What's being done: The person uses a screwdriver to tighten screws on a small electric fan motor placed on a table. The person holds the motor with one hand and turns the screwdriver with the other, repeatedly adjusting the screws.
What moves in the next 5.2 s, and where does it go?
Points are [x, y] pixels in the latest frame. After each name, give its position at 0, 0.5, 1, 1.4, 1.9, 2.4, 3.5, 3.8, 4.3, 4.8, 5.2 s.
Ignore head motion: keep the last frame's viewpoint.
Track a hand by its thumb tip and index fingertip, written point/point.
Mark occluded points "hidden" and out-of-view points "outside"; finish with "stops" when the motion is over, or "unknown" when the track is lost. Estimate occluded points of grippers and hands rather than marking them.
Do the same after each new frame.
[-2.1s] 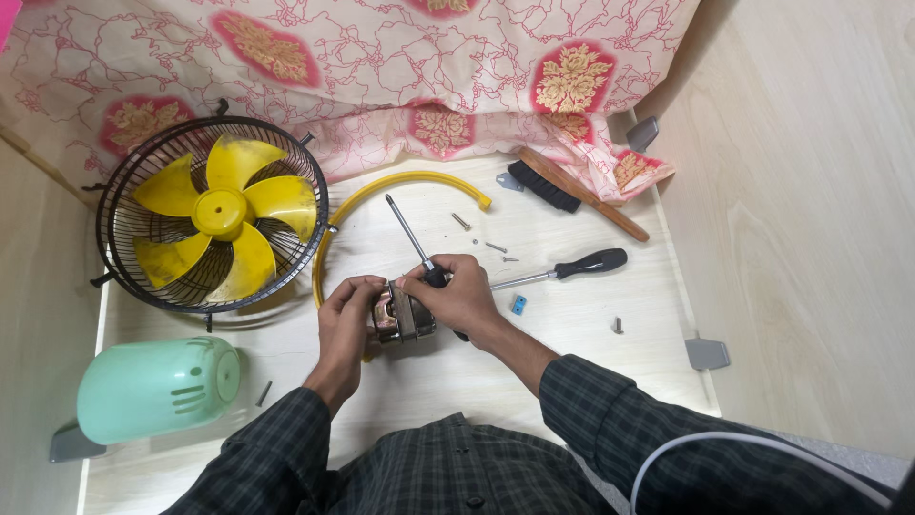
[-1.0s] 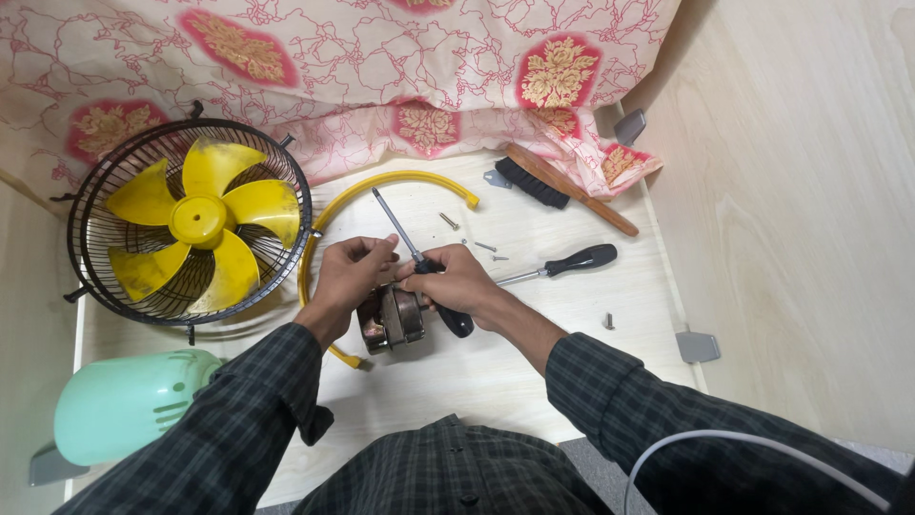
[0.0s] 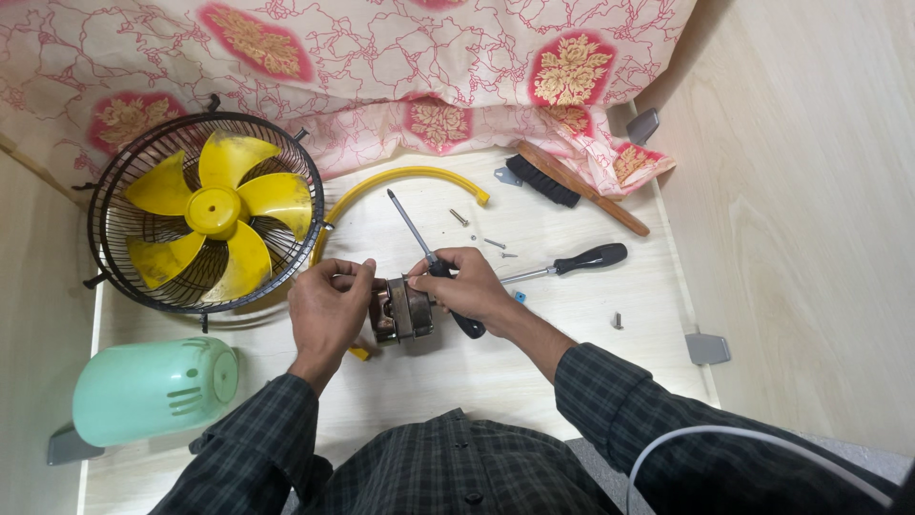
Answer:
metal fan motor: [400, 310] [401, 317] [401, 317] [401, 313] [398, 285] [395, 259] [385, 282] stops
black-handled Phillips screwdriver: [433, 262] [485, 257] [488, 249] [476, 269] [476, 264] [459, 247] [475, 259] [477, 257] [476, 263] [480, 255] [479, 245]
small metal bolt: [407, 276] [448, 274] stops
left hand: [368, 268]/[365, 277] [400, 274]/[396, 266] [385, 263]/[394, 256] [399, 336]/[383, 274] [395, 329]/[369, 265] [391, 297]/[364, 236] [422, 317]/[366, 255] [395, 279]/[370, 262] [372, 263]/[375, 263] stops
right hand: [413, 283]/[413, 281] [461, 277]/[463, 273] [465, 266]/[468, 265] [454, 292]/[463, 296] [453, 287]/[462, 286] [436, 266]/[445, 270] [481, 278]/[467, 266] [480, 276]/[468, 265] [479, 280]/[466, 272] [500, 268]/[476, 245] [472, 262]/[471, 258]

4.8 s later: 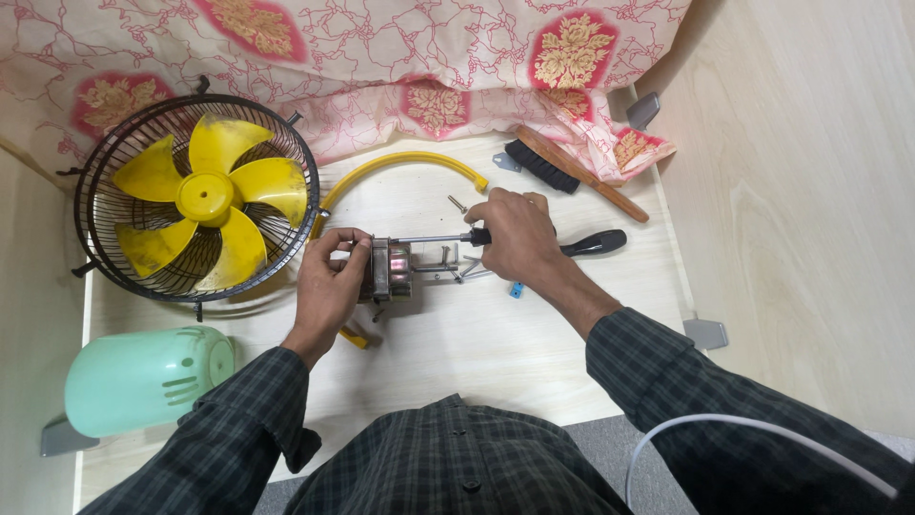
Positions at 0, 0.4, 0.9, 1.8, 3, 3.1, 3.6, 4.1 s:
black-handled Phillips screwdriver: [475, 236] [474, 225] [410, 233] [413, 240] [421, 242] stops
right hand: [496, 249]/[471, 226] [467, 243]/[466, 239] [383, 251]/[394, 253] [381, 248]/[391, 252] [380, 249]/[389, 253] [381, 250]/[389, 253] [381, 250]/[390, 251] [382, 250]/[397, 254]

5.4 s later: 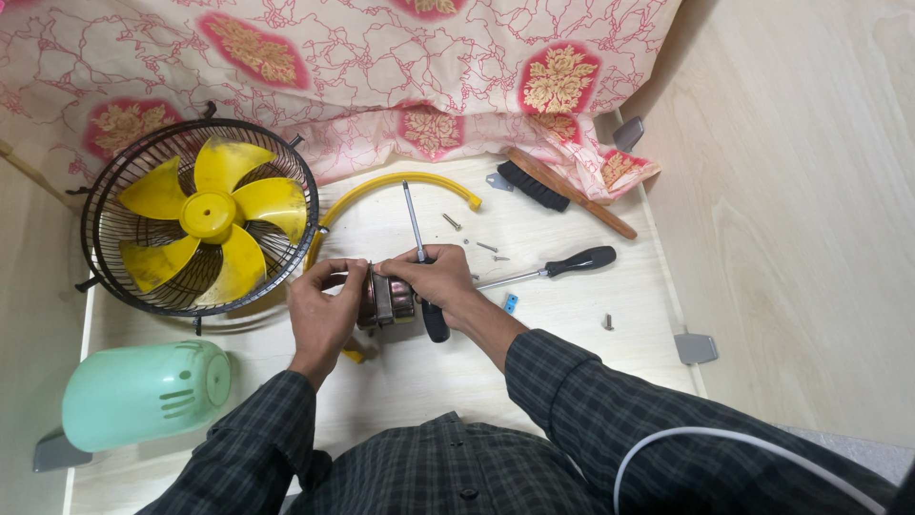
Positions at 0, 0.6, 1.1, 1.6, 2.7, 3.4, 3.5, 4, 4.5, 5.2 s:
black-handled Phillips screwdriver: [423, 259] [424, 260] [423, 259] [462, 248] [464, 253] [466, 249] [472, 247] [435, 251] [418, 259] [419, 260]
left hand: [363, 260]/[360, 264] [364, 265]/[359, 271] [364, 262]/[361, 268] [360, 273]/[363, 266] [361, 274]/[363, 267] [360, 274]/[362, 268] [360, 273]/[363, 267] [362, 272]/[363, 267] [363, 276]/[357, 274] [362, 282]/[358, 274]
right hand: [380, 268]/[390, 271] [380, 269]/[393, 270] [381, 270]/[392, 271] [463, 260]/[445, 255] [471, 273]/[448, 255] [481, 251]/[464, 243] [484, 249]/[469, 242] [390, 261]/[407, 265] [380, 267]/[390, 275] [379, 269]/[389, 274]

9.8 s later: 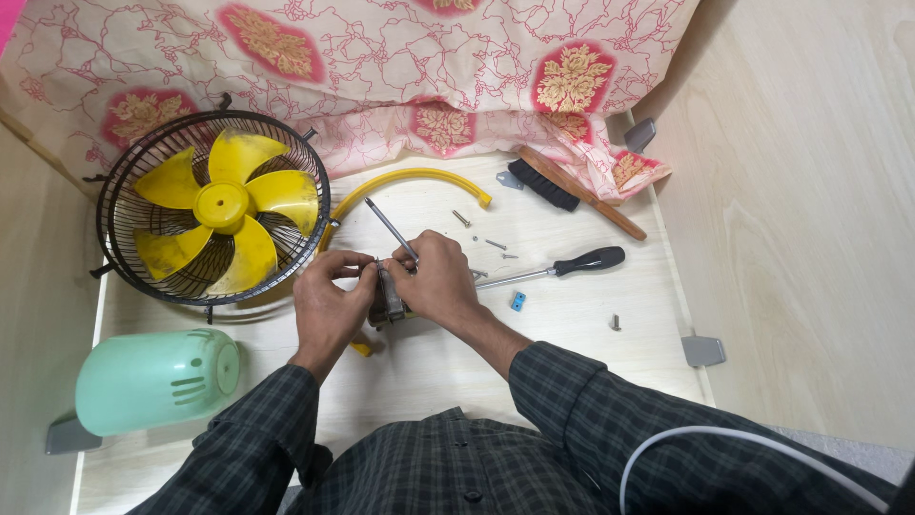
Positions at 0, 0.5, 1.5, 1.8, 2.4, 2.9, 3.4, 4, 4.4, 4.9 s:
black-handled Phillips screwdriver: [422, 263] [424, 261] [457, 252] [483, 255] [475, 249] [474, 251] [475, 246] [465, 236] [471, 231] [415, 252]
left hand: [372, 268]/[369, 264] [362, 258]/[355, 251] [367, 273]/[366, 256] stops
right hand: [386, 265]/[400, 265] [385, 263]/[398, 265] [438, 260]/[440, 259] [479, 266]/[437, 251] [480, 262]/[435, 252] [479, 265]/[435, 254] [490, 249]/[466, 241] [478, 258]/[452, 249] [482, 246]/[469, 237] [390, 263]/[405, 257]

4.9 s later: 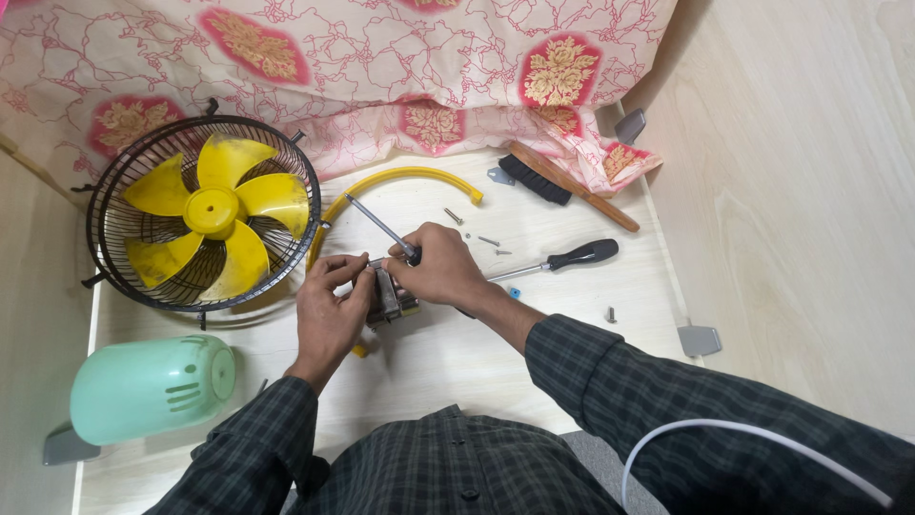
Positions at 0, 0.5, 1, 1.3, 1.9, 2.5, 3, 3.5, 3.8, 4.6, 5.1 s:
black-handled Phillips screwdriver: [410, 253] [419, 261] [420, 261] [420, 260] [419, 259] [413, 257] [406, 258] [411, 260] [410, 259] [420, 272] [426, 267]

